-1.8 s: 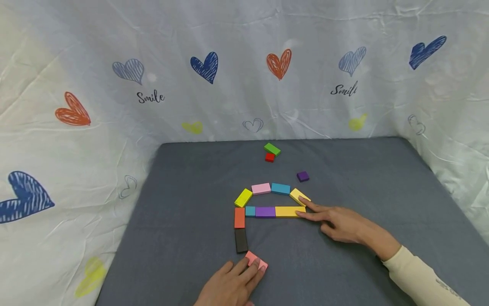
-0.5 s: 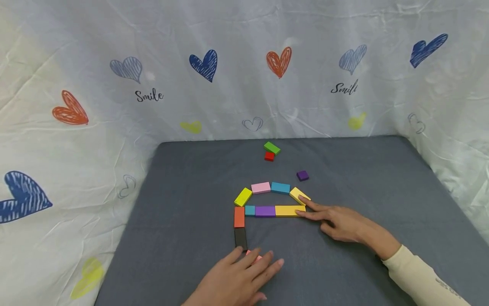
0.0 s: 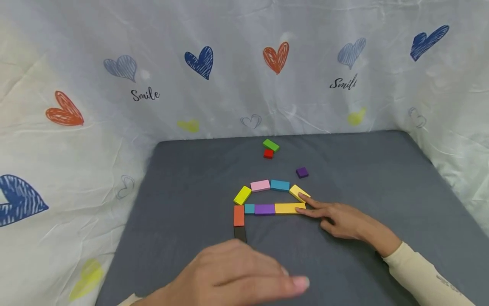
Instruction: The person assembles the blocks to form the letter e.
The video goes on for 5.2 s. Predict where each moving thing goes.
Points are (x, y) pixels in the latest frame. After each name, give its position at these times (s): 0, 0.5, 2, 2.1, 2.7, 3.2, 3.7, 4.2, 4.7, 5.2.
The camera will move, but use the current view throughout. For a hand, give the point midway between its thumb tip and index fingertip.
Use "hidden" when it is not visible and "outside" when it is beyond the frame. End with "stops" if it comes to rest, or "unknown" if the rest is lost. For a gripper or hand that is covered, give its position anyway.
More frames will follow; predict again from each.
green rectangular block: (271, 145) (271, 145) (271, 146) (267, 147) (243, 150) (243, 166) (270, 208) (287, 252) (287, 266) (284, 268)
left hand: (284, 293) (272, 121) (262, 148) (259, 149) (239, 152) (241, 169) (269, 211) (286, 255) (285, 269) (283, 273)

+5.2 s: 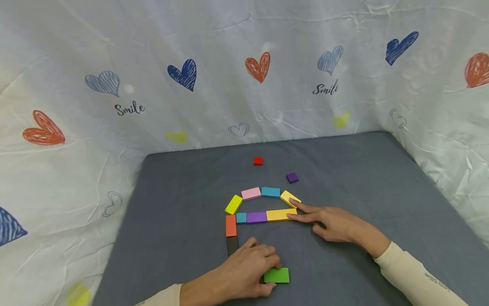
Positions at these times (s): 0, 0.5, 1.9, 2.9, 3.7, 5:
small dark purple square block: (292, 178) (292, 178) (292, 178) (292, 178) (292, 178) (283, 171)
left hand: (277, 281) (276, 280) (279, 260) (287, 179) (297, 168) (283, 173)

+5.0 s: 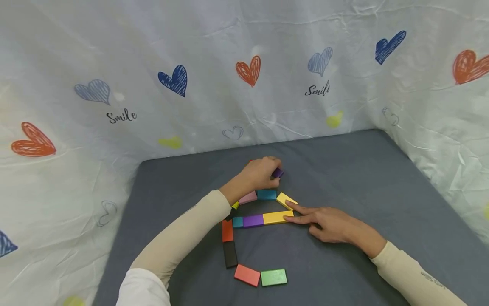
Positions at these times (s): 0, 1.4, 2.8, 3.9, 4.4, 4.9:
small dark purple square block: (277, 173) (291, 267) stops
left hand: (277, 175) (293, 271) (295, 276) (292, 251) (267, 197) (246, 159)

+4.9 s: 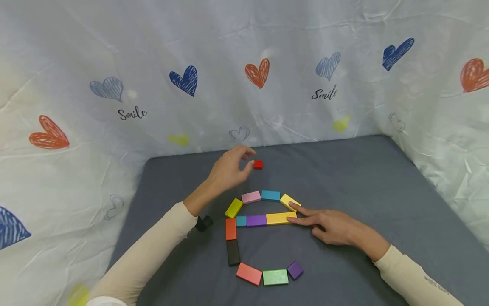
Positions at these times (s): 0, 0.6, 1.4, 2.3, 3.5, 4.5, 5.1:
small red square block: (258, 165) (259, 165) (261, 169) (249, 179) (293, 249) (300, 253) (304, 256)
left hand: (252, 160) (258, 164) (258, 169) (245, 183) (291, 252) (293, 260) (294, 262)

